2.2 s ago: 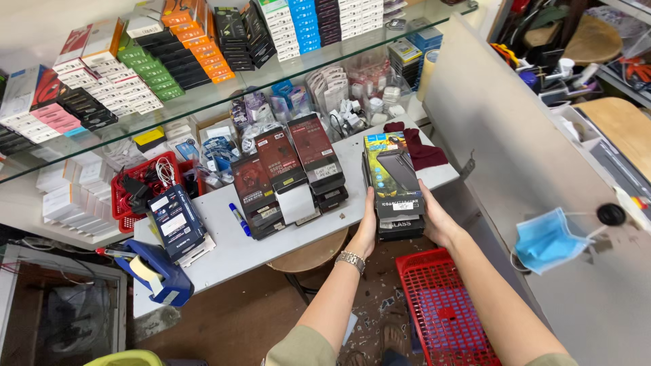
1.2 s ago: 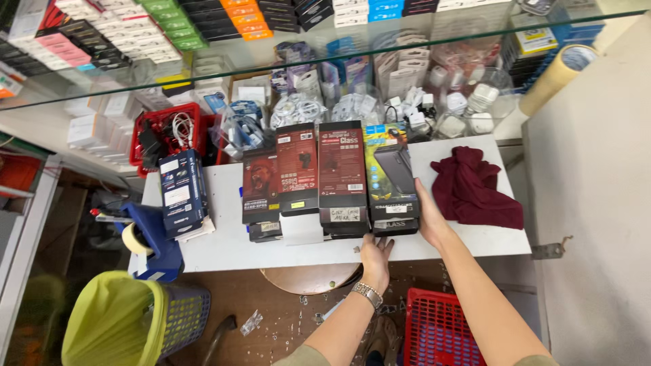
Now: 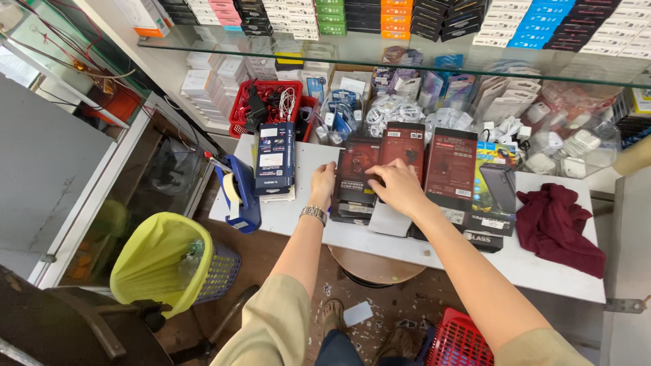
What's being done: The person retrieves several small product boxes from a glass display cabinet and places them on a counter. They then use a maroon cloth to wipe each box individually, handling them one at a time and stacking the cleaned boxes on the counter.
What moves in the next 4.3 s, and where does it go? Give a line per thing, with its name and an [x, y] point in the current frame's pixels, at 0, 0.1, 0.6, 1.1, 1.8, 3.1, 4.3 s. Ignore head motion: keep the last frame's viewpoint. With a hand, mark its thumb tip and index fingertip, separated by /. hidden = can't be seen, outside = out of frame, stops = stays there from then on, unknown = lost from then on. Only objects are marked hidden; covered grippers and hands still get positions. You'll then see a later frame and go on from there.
blue marker pen: [329, 191] [329, 191] [329, 191] [269, 159] [246, 187] stops
left hand: [332, 164]/[335, 167] [330, 167]/[331, 168] [334, 199]/[325, 188] [272, 170]/[263, 164] [285, 145]/[287, 144] [599, 234]/[597, 226] [508, 352]/[513, 344]
right hand: [369, 184]/[368, 173] [361, 181]/[362, 171] [329, 167]/[333, 162] [273, 186]/[276, 172] [292, 155]/[296, 149] [623, 247]/[622, 237] outside/[537, 358]

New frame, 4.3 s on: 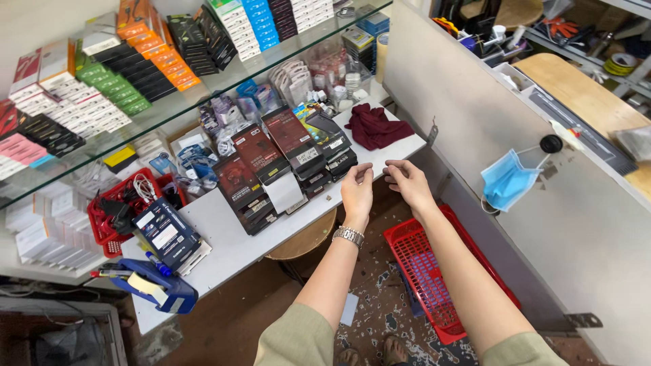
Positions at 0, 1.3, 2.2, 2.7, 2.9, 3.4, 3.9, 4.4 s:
maroon cloth: [375, 126] [368, 125] [303, 116] [252, 178] [246, 175] [194, 185] [198, 189] [208, 172]
red and black lion box: [239, 183] [239, 183] [239, 183] [235, 188] [233, 186] [197, 186] [195, 188] [212, 197]
left hand: [370, 171]/[370, 167] [328, 100]/[331, 101] [263, 96]/[269, 102] [223, 189]/[229, 195] [227, 186]/[230, 193] [198, 190]/[207, 185] [190, 194]/[200, 189] [201, 202]/[201, 195]
right hand: [391, 168]/[386, 164] [354, 127]/[363, 110] [297, 105]/[296, 102] [242, 154]/[247, 144] [243, 156]/[249, 141] [203, 200]/[199, 176] [193, 191]/[190, 166] [202, 166]/[202, 146]

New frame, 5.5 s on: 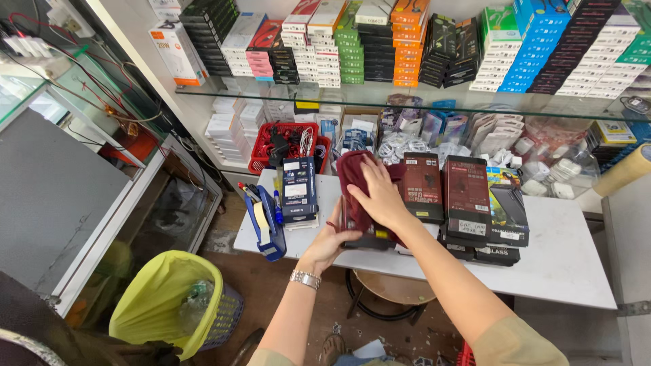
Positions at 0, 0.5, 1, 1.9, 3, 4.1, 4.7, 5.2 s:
maroon cloth: [358, 183] [346, 203] [359, 205] [395, 190] [364, 215] [364, 200] [394, 217] [424, 231]
red and black lion box: [364, 216] [331, 190] [328, 200] [371, 224] [361, 231] [350, 239] [321, 204] [328, 201]
left hand: [358, 238]/[343, 198] [314, 195]/[328, 190] [333, 196]/[343, 189] [363, 215]/[370, 208] [338, 199]/[362, 202] [373, 232]/[354, 199] [325, 197]/[310, 192] [334, 202]/[326, 184]
right hand: [359, 183]/[373, 161] [340, 242]/[341, 220] [359, 228]/[372, 199] [393, 176]/[382, 172] [349, 217]/[357, 191] [359, 176]/[357, 173] [403, 180]/[398, 189] [432, 195]/[431, 201]

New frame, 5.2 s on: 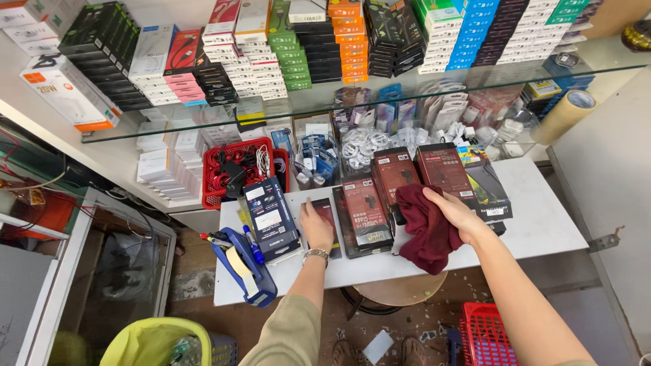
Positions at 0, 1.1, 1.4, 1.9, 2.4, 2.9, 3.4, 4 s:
maroon cloth: [426, 228] [417, 226] [415, 224] [381, 221] [373, 175] [389, 202] [400, 213] [394, 211]
red and black lion box: [322, 224] [342, 253] stops
red box with handwritten label: [365, 211] [347, 204] [349, 206] [356, 207] [382, 230] [373, 252] [351, 245] [312, 220]
left hand: [320, 216]/[307, 200] [326, 207]/[332, 205] [324, 206]/[331, 206] [333, 204]/[336, 205] [348, 216]/[352, 217] [350, 229]/[350, 227] [323, 219]/[325, 212] [296, 208]/[290, 208]
right hand: [427, 191]/[423, 194] [417, 189]/[407, 193] [418, 181]/[406, 183] [369, 197]/[375, 180] [368, 171]/[378, 153] [361, 182]/[373, 149] [383, 185]/[374, 177] [391, 188]/[389, 180]

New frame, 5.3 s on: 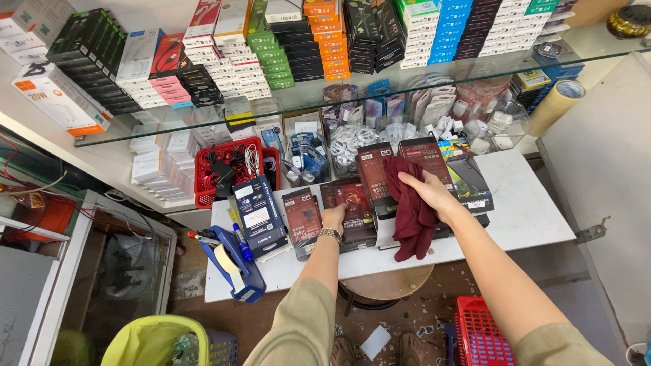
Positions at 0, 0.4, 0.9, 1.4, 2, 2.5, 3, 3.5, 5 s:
maroon cloth: [411, 207] [410, 202] [341, 195] [370, 203] [374, 203] [374, 203] [379, 199] [377, 202] [349, 197]
red lion box with yellow badge: [353, 206] [336, 206] [321, 223] [329, 236] [340, 237] [340, 238] [334, 236] [335, 232] [334, 253]
left hand: [349, 204]/[338, 211] [321, 201]/[323, 204] [309, 203]/[312, 207] [317, 210]/[310, 196] [323, 213]/[314, 197] [323, 212]/[314, 197] [317, 210]/[308, 196] [318, 204]/[310, 191] [324, 228]/[311, 216]
right hand: [402, 176]/[400, 174] [408, 166]/[402, 165] [340, 182]/[347, 169] [370, 172]/[363, 164] [365, 181]/[358, 170] [366, 182]/[357, 171] [377, 173]/[371, 164] [368, 175]/[370, 165] [342, 173]/[344, 159]

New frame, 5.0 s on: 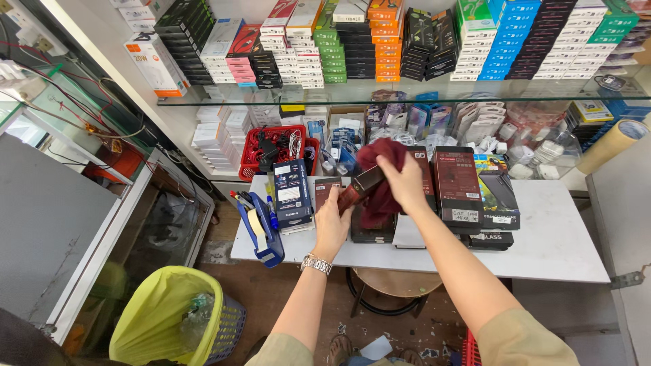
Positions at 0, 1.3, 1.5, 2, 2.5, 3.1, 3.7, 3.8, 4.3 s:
maroon cloth: [381, 183] [396, 203] [394, 223] [386, 212] [392, 201] [383, 214] [398, 212] [399, 216] [409, 217]
red lion box with yellow badge: [360, 188] [351, 180] [357, 181] [356, 197] [360, 183] [361, 172] [330, 185] [332, 191] [328, 201]
left hand: [352, 207]/[343, 192] [338, 186]/[342, 178] [346, 184]/[343, 174] [344, 188]/[359, 189] [356, 195]/[350, 183] [330, 176]/[337, 172] [326, 192]/[325, 188] [326, 200]/[325, 197] [349, 196]/[343, 189]
right hand: [380, 158]/[385, 148] [400, 170]/[389, 169] [377, 191]/[374, 184] [381, 171]/[385, 177] [379, 186]/[381, 164] [381, 180]/[380, 175] [390, 190]/[401, 188] [393, 194]/[403, 194] [412, 186]/[415, 191]

